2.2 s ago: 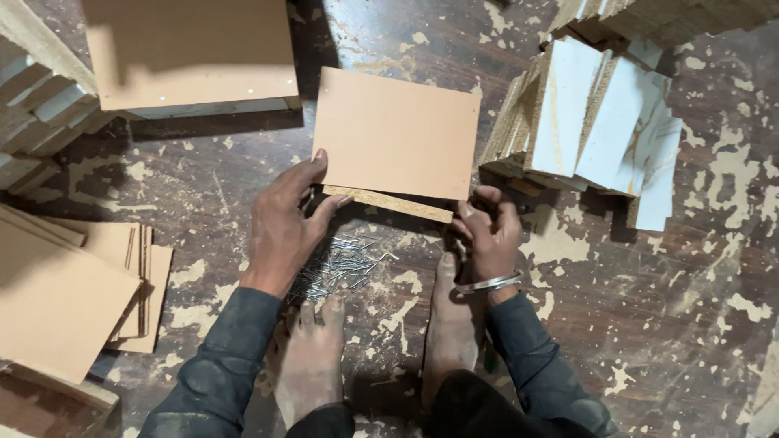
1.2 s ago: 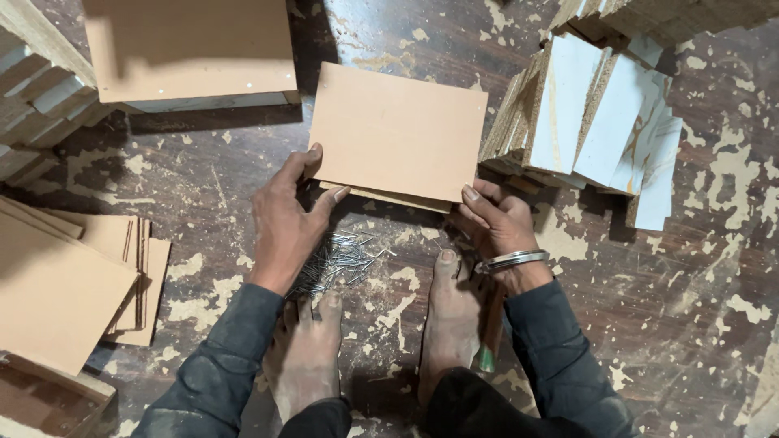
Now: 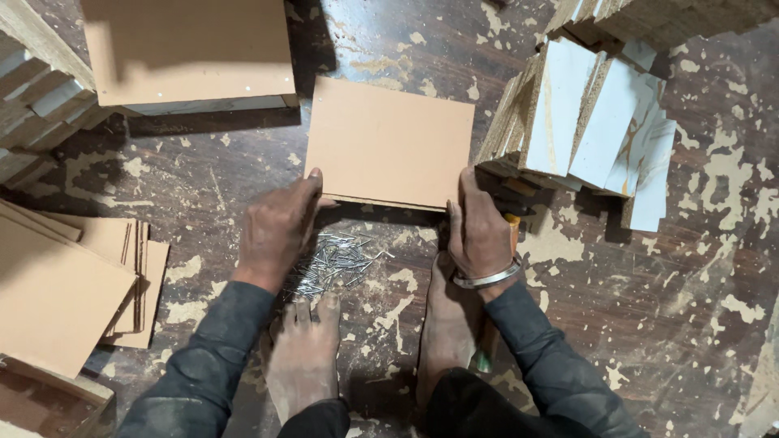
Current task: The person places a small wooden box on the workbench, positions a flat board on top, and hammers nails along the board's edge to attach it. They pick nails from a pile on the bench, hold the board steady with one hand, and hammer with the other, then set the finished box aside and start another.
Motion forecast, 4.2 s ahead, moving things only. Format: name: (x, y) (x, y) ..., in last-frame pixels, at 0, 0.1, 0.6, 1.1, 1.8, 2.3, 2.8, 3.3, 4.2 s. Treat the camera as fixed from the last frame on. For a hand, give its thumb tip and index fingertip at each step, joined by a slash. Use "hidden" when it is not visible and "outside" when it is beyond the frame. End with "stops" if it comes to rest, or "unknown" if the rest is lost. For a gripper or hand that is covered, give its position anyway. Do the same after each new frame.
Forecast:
wooden box with tan board panel: (389, 142) (388, 145) (382, 153) stops
hammer with wooden handle: (494, 304) (494, 304) (494, 304) (494, 304) (494, 304) (506, 272) (506, 279) (485, 272) (462, 269)
small steel nail: hidden hidden hidden hidden hidden hidden (383, 232) (414, 209) (412, 205)
left hand: (326, 204)/(318, 177) (322, 209)/(317, 184) (308, 205)/(307, 198) (299, 208)/(306, 199) (311, 242)/(302, 216) (320, 263)/(314, 257) (375, 240)/(379, 232) (397, 208)/(406, 201) (405, 207)/(410, 201)
right hand: (452, 206)/(467, 170) (443, 215)/(461, 174) (451, 205)/(454, 176) (455, 206)/(451, 180) (455, 230)/(486, 193) (490, 286)/(503, 266) (499, 329)/(493, 328) (494, 328)/(497, 306) (487, 317)/(490, 303)

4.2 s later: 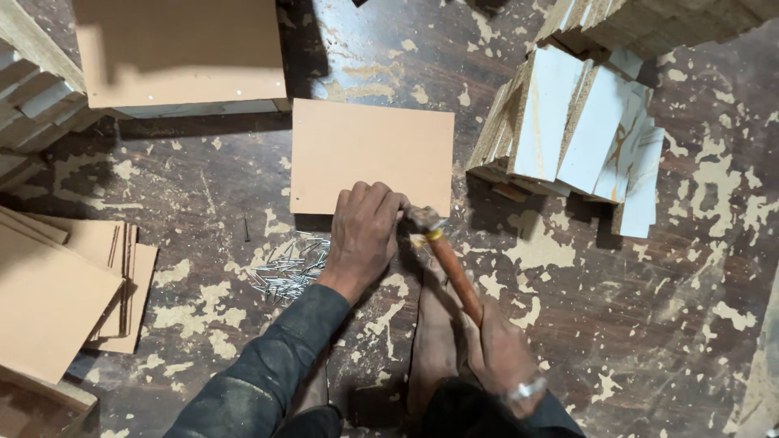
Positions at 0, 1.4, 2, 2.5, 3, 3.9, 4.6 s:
hammer with wooden handle: (453, 274) (470, 251) (473, 264) (459, 262) (429, 258) (405, 261) (408, 258)
small steel nail: hidden hidden (305, 265) (316, 243) (347, 216) stops
left hand: (396, 211)/(401, 206) (290, 285)/(298, 264) (298, 264)/(297, 268) (310, 248)/(311, 235) (339, 218)/(339, 209) (341, 213)/(339, 204) (343, 213)/(341, 209)
right hand: (479, 323)/(482, 309) (481, 304)/(488, 296) (475, 314)/(478, 310) (467, 313)/(470, 301) (448, 310)/(450, 292) (439, 305)/(444, 283) (440, 296)/(446, 275)

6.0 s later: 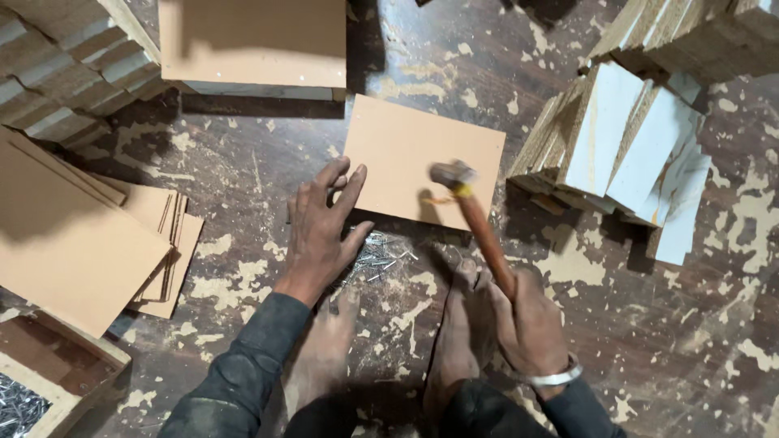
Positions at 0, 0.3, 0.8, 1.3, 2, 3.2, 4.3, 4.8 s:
wooden box with tan board panel: (421, 163) (419, 165) (412, 163) (463, 189) (477, 196) (487, 187) stops
marble-patterned chipboard side strip: hidden hidden hidden (419, 221) (411, 200) (407, 192) stops
hammer with wooden handle: (482, 237) (533, 282) (542, 259) (542, 259) (542, 259) (528, 282) (523, 293) (535, 290)
left hand: (368, 230)/(361, 170) (373, 230)/(362, 171) (371, 218)/(353, 160) (381, 201)/(382, 164) (421, 235)/(411, 162) (340, 252)/(334, 242) (306, 275)/(315, 255) (315, 241)/(323, 244)
right hand: (494, 291)/(506, 284) (518, 320)/(510, 326) (462, 256)/(483, 212) (475, 243)/(488, 191) (456, 233)/(464, 187) (512, 307)/(535, 289) (512, 313)/(504, 300) (525, 317)/(511, 312)

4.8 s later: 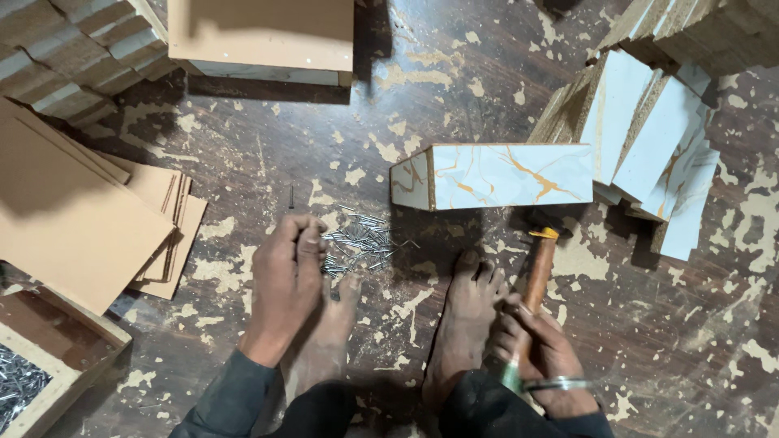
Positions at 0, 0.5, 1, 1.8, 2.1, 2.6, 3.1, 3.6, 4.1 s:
hammer with wooden handle: (537, 282) (757, 373) (547, 271) (600, 265) (573, 255) (553, 244) (545, 239) (535, 241) (573, 225)
small steel nail: (321, 234) (403, 212) (444, 186) (455, 193) (459, 193) (455, 193) stops
left hand: (317, 225)/(325, 229) (390, 208)/(401, 205) (449, 186)/(446, 175) (444, 197)/(445, 189) (443, 194)/(444, 190) (445, 197)/(447, 189) (452, 221)/(442, 129) (455, 216)/(432, 135) (456, 207)/(434, 132)
right hand: (527, 309)/(512, 305) (632, 384)/(641, 364) (587, 356)/(594, 314) (605, 342)/(605, 323) (593, 340)/(592, 325) (579, 321)/(574, 313) (550, 309)/(551, 299) (555, 321)/(554, 317) (619, 318)/(618, 318)

